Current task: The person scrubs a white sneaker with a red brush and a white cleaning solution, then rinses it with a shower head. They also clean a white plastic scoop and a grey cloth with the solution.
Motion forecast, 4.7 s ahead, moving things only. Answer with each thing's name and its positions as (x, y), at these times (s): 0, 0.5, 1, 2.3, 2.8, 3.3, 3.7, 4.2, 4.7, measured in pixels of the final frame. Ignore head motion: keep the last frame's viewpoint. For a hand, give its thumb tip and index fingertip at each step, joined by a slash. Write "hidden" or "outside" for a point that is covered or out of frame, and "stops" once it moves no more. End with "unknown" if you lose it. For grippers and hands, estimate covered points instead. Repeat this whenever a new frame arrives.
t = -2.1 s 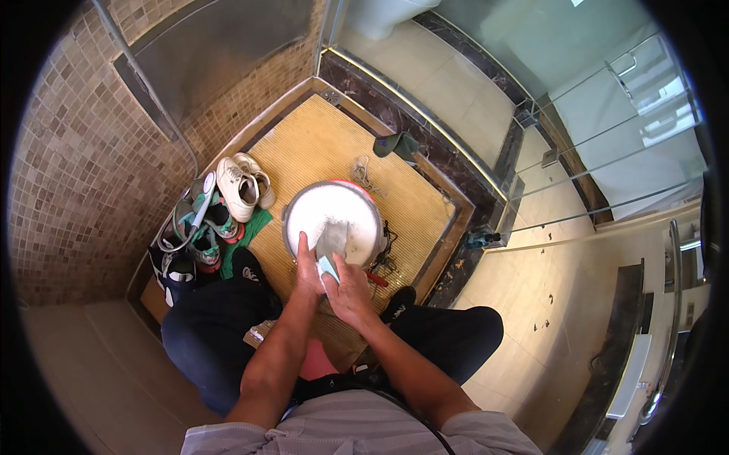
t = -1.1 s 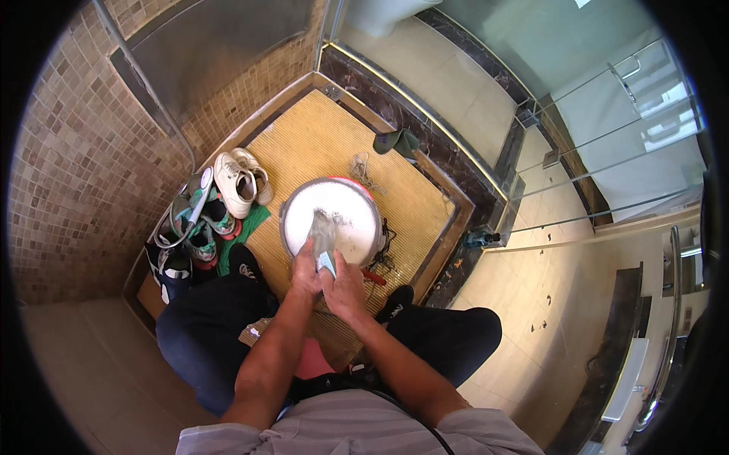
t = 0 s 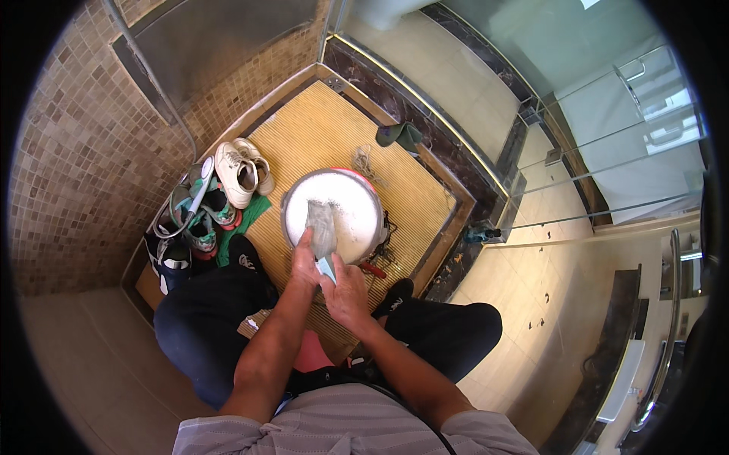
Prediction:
grey and blue shoe insole: (322, 231) (333, 231) (323, 246) (329, 268) (328, 265) (332, 265) (341, 268) (335, 257) (330, 253)
white and pale blue scrub brush: (327, 270) (364, 206) (333, 234) (333, 258) (330, 257) (331, 252) (339, 220) stops
left hand: (310, 227)/(330, 225) (319, 227)/(328, 221) (314, 219)/(334, 223) (323, 233)/(342, 237) (320, 231)/(330, 226) (318, 229)/(330, 222) (326, 233)/(345, 232) (320, 228)/(335, 228) (315, 226)/(322, 223)
right hand: (325, 273)/(337, 249) (354, 212)/(372, 195) (330, 241)/(344, 222) (329, 263)/(345, 243) (327, 265)/(341, 243) (327, 257)/(339, 236) (331, 229)/(346, 212) (341, 223)/(356, 206) (333, 215)/(346, 204)

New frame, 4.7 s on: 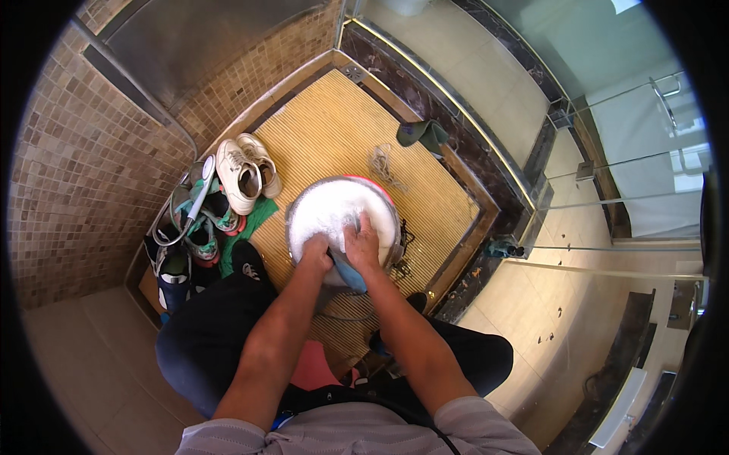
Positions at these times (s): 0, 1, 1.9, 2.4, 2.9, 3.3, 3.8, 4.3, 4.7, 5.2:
grey and blue shoe insole: (341, 260) (343, 269) (353, 262) (361, 268) (353, 272) (341, 261) (335, 270) stops
white and pale blue scrub brush: (354, 226) (344, 256) (396, 253) (390, 251) (369, 263) (377, 251) (336, 268) (331, 283) (329, 260) (332, 251)
left hand: (326, 231)/(333, 227) (334, 237)/(352, 236) (332, 219)/(353, 217) (343, 231)/(329, 217) (334, 233)/(359, 228) (323, 233)/(352, 237) (325, 241)/(356, 242) (316, 236)/(346, 235) (316, 238)/(346, 238) (307, 237)/(345, 232)
right hand: (344, 224)/(359, 212) (338, 260)/(355, 239) (409, 236)/(392, 225) (384, 253)/(388, 227) (367, 253)/(362, 231) (379, 243)/(378, 222) (332, 278)/(353, 248) (327, 289)/(344, 260) (327, 270)/(343, 241) (330, 261)/(346, 231)

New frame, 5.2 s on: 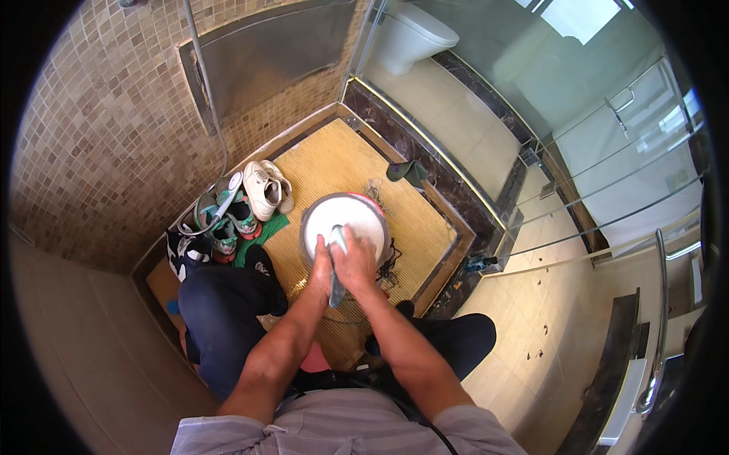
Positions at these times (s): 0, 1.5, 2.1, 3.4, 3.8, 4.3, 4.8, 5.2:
grey and blue shoe insole: (336, 266) (336, 264) (332, 262) (349, 277) (338, 257) (345, 237) (362, 237) (364, 246)
white and pale blue scrub brush: (338, 240) (346, 251) (345, 255) (357, 232) (383, 238) (359, 273) (392, 239) (393, 236)
left hand: (318, 235)/(346, 236) (325, 233)/(345, 234) (329, 237)/(342, 235) (355, 258)/(363, 247) (340, 239)/(345, 233) (338, 233)/(331, 226) (359, 258)/(354, 249) (352, 268)/(355, 252)
right hand: (336, 247)/(350, 226) (342, 257)/(355, 233) (340, 260)/(356, 237) (352, 236)/(367, 216) (387, 226)/(385, 221) (377, 259)/(356, 252) (410, 231)/(395, 222) (410, 226)/(394, 219)

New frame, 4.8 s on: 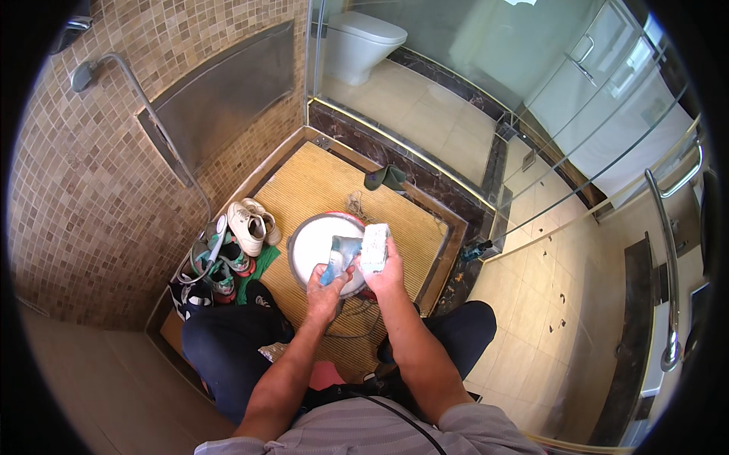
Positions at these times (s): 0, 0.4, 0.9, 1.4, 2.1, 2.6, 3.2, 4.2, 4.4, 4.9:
grey and blue shoe insole: (344, 253) (349, 261) (331, 281) (336, 292) (324, 292) (323, 290) (328, 279) (325, 299) (331, 304) (324, 293)
white and pale blue scrub brush: (375, 248) (375, 244) (338, 266) (328, 249) (321, 267) (321, 261) (343, 226) (322, 283) (326, 261) (330, 286)
left hand: (345, 274)/(338, 266) (341, 284)/(343, 268) (309, 261)/(334, 257) (310, 264)/(339, 263) (299, 260)/(334, 257) (298, 259)/(332, 256) (313, 258)/(334, 254) (303, 263)/(323, 253) (310, 262)/(337, 258) (308, 256)/(330, 252)
right hand: (391, 237)/(374, 231) (389, 232)/(372, 228) (334, 267)/(344, 249) (323, 262)/(329, 239) (320, 277)/(323, 255) (320, 268)/(324, 245) (334, 232)/(343, 214) (321, 287)/(326, 262) (322, 267)/(329, 245) (328, 290)/(335, 265)

